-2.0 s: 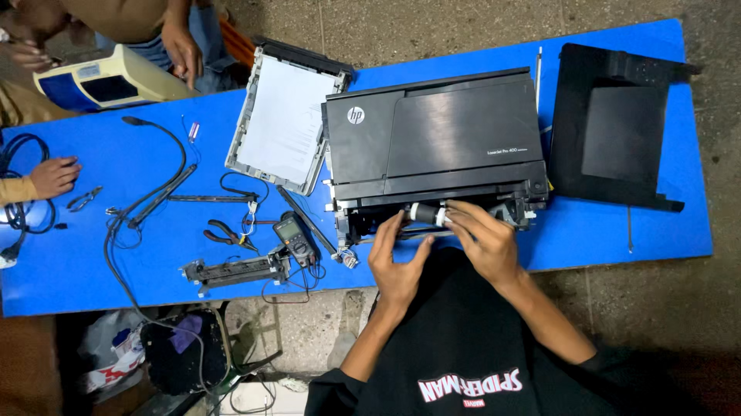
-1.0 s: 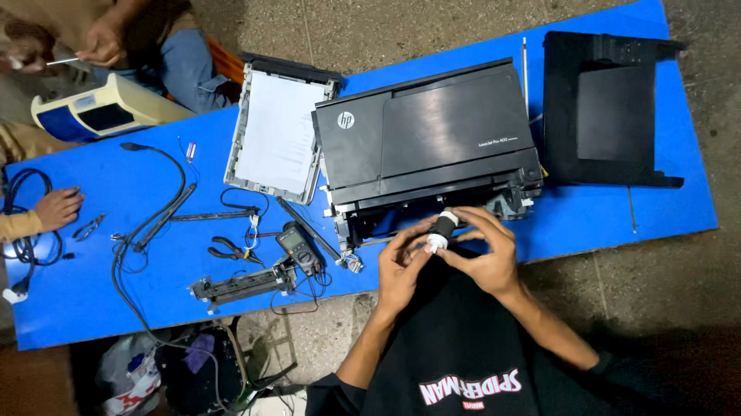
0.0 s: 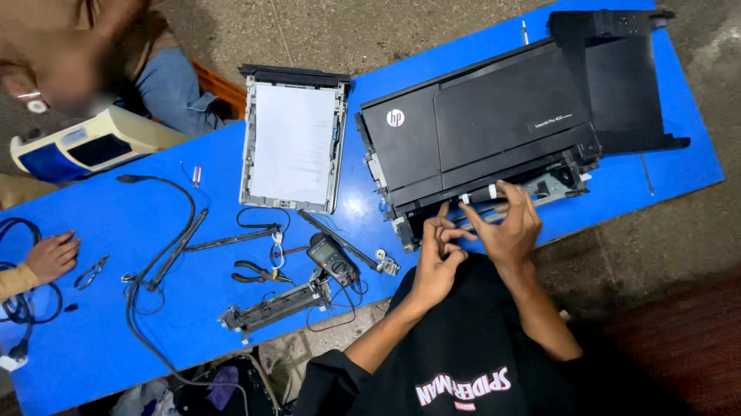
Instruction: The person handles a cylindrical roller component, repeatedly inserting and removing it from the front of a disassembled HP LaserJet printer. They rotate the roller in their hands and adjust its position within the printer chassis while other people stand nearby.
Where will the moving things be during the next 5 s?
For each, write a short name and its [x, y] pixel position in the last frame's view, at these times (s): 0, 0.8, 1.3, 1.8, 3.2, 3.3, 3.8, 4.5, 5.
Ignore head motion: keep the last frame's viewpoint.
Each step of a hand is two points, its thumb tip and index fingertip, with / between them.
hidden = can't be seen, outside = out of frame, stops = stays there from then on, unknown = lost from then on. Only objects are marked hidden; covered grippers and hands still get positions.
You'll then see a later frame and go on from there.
left hand: [463, 251]/[455, 224] [459, 257]/[450, 225] [477, 249]/[462, 222] [481, 236]/[459, 211] [493, 187]/[488, 196] [493, 185]/[489, 196] [497, 181]/[497, 204] [492, 205]/[480, 212] [484, 208]/[465, 197]
right hand: [463, 204]/[501, 182] [472, 206]/[506, 204] [492, 200]/[504, 203] [499, 198]/[506, 190] [504, 216]/[502, 181] [505, 216]/[503, 176] [506, 213]/[495, 184] [502, 185]/[501, 179] [507, 193]/[507, 185]

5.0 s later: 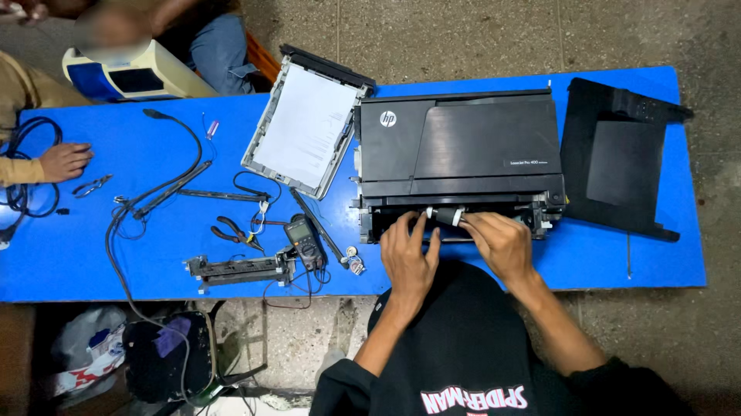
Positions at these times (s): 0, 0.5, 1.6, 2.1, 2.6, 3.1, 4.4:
black rubber pickup roller: [443, 215] [468, 238] [492, 295] [504, 290] [493, 274] [465, 263] [474, 261]
white plastic roller end cap: [430, 213] [449, 235] [471, 298] [457, 297] [423, 277] [427, 254] [445, 263]
white plastic roller end cap: [457, 217] [484, 241] [513, 295] [523, 286] [512, 271] [481, 266] [493, 261]
left hand: [437, 230]/[423, 214] [453, 249]/[445, 243] [478, 313]/[471, 282] [463, 308]/[461, 285] [436, 290]/[429, 251] [420, 260]/[435, 228] [457, 278]/[456, 248]
right hand: [463, 224]/[465, 216] [493, 247]/[493, 233] [505, 309]/[517, 287] [514, 299]/[519, 279] [502, 284]/[509, 263] [469, 272]/[481, 256] [477, 275]/[491, 254]

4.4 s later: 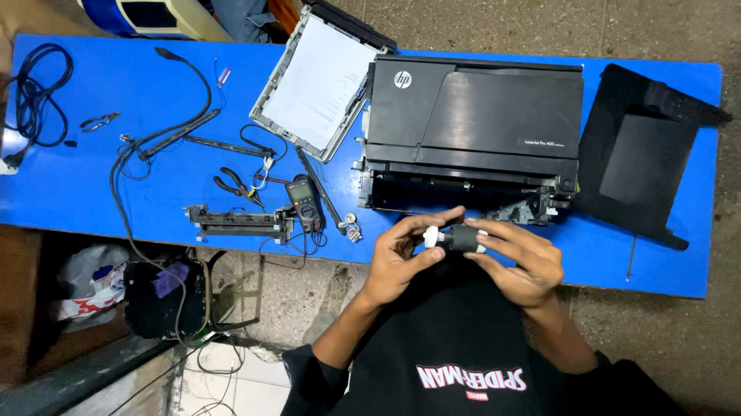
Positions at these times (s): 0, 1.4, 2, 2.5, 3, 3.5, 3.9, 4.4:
black rubber pickup roller: [462, 238] [456, 239] [462, 237] [450, 236] [441, 233] [453, 234] [451, 238] [403, 223]
white plastic roller end cap: [432, 237] [407, 218] [396, 222] [410, 224] [424, 223] [435, 228] [433, 232] [387, 218]
white plastic roller end cap: [480, 240] [474, 243] [479, 240] [467, 241] [454, 240] [467, 242] [468, 244] [453, 247]
left hand: [441, 253]/[445, 223] [395, 217]/[403, 195] [379, 210]/[407, 190] [392, 217]/[418, 191] [425, 230]/[419, 190] [432, 232]/[436, 205] [428, 238]/[439, 209] [404, 224]/[371, 191]
right hand: [463, 253]/[480, 233] [458, 251]/[474, 237] [460, 250]/[478, 233] [449, 248]/[465, 234] [441, 247]/[451, 234] [450, 250]/[469, 236] [469, 244]/[477, 229] [452, 261]/[464, 231]

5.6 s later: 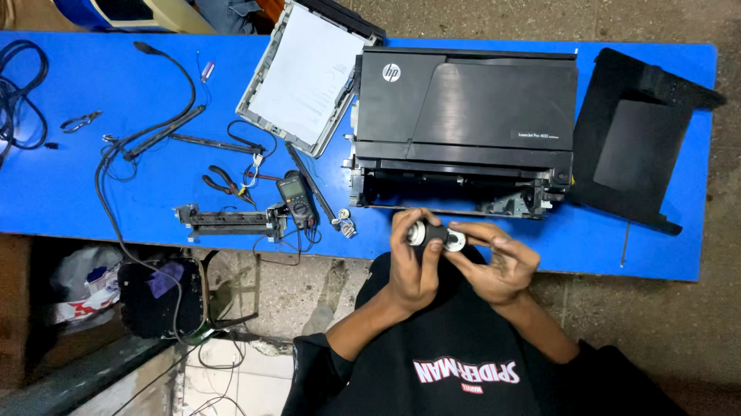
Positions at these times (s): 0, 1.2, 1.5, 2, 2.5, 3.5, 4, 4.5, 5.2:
black rubber pickup roller: [433, 236] [456, 210] [451, 195] [445, 187] [439, 184] [437, 182] [442, 185] [437, 186] [447, 194]
white plastic roller end cap: [417, 233] [443, 201] [439, 187] [431, 183] [426, 182] [425, 180] [425, 181] [425, 181] [434, 189]
white plastic roller end cap: [455, 240] [470, 218] [462, 204] [459, 191] [452, 186] [451, 183] [451, 186] [450, 189] [461, 198]
left hand: [439, 240]/[419, 209] [432, 203]/[442, 197] [436, 206]/[439, 184] [438, 206]/[431, 185] [431, 207]/[423, 185] [431, 204]/[411, 184] [456, 190]/[450, 181] [450, 196]/[431, 186] [454, 210]/[433, 183]
right hand: [443, 252]/[497, 234] [463, 227]/[476, 208] [459, 214]/[468, 195] [457, 200]/[466, 183] [464, 195]/[459, 183] [462, 191]/[472, 188] [464, 200]/[467, 195] [459, 198]/[461, 188] [468, 207]/[470, 193]

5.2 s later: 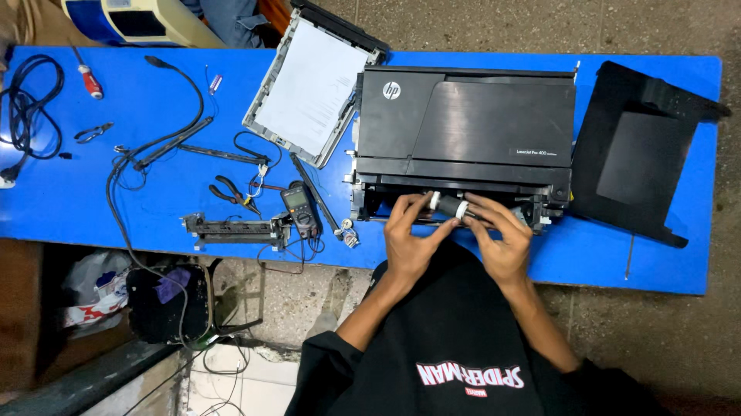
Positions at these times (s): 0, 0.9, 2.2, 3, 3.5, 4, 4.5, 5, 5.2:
black rubber pickup roller: [448, 205] [452, 228] [435, 204] [434, 198] [446, 200] [445, 195] stops
white plastic roller end cap: [435, 200] [459, 216] [447, 206] [447, 201] [459, 202] [458, 197] stops
white plastic roller end cap: [462, 209] [445, 239] [422, 202] [422, 197] [433, 199] [432, 196] [431, 193] stops
left hand: [455, 221]/[434, 194] [439, 238]/[441, 204] [401, 260]/[409, 224] [400, 259]/[405, 221] [426, 259]/[422, 214] [446, 205]/[433, 190] [450, 203]/[438, 187] [453, 203]/[442, 188] [453, 203]/[445, 187]
right hand: [469, 218]/[470, 204] [445, 245]/[469, 210] [418, 212]/[456, 204] [439, 210]/[443, 228] [454, 227]/[455, 239] [456, 232]/[460, 232] [469, 241]/[473, 242] [473, 248]/[481, 245] [474, 250]/[482, 244]

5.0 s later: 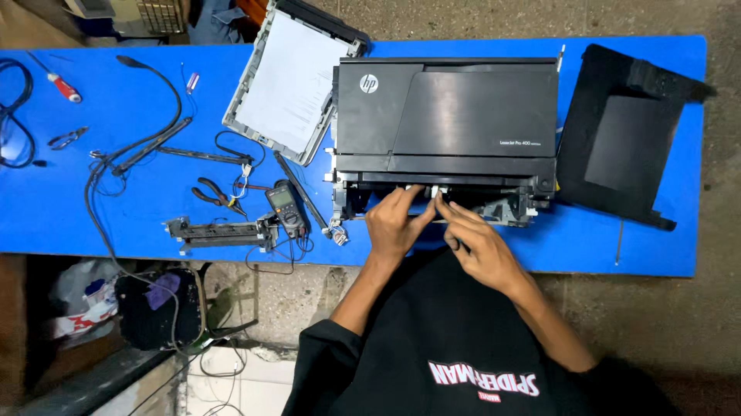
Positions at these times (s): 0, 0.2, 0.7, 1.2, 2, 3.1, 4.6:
left hand: [432, 200]/[421, 186] [432, 201]/[424, 185] [438, 202]/[422, 188] [438, 192]/[409, 187] [433, 192]/[425, 199] [433, 195]/[424, 196] [431, 203]/[431, 207]
right hand: [455, 244]/[462, 241] [456, 246]/[463, 240] [462, 241]/[465, 237] [496, 203]/[517, 176] [442, 188]/[433, 138] [441, 191]/[412, 149] [427, 166]/[398, 156]

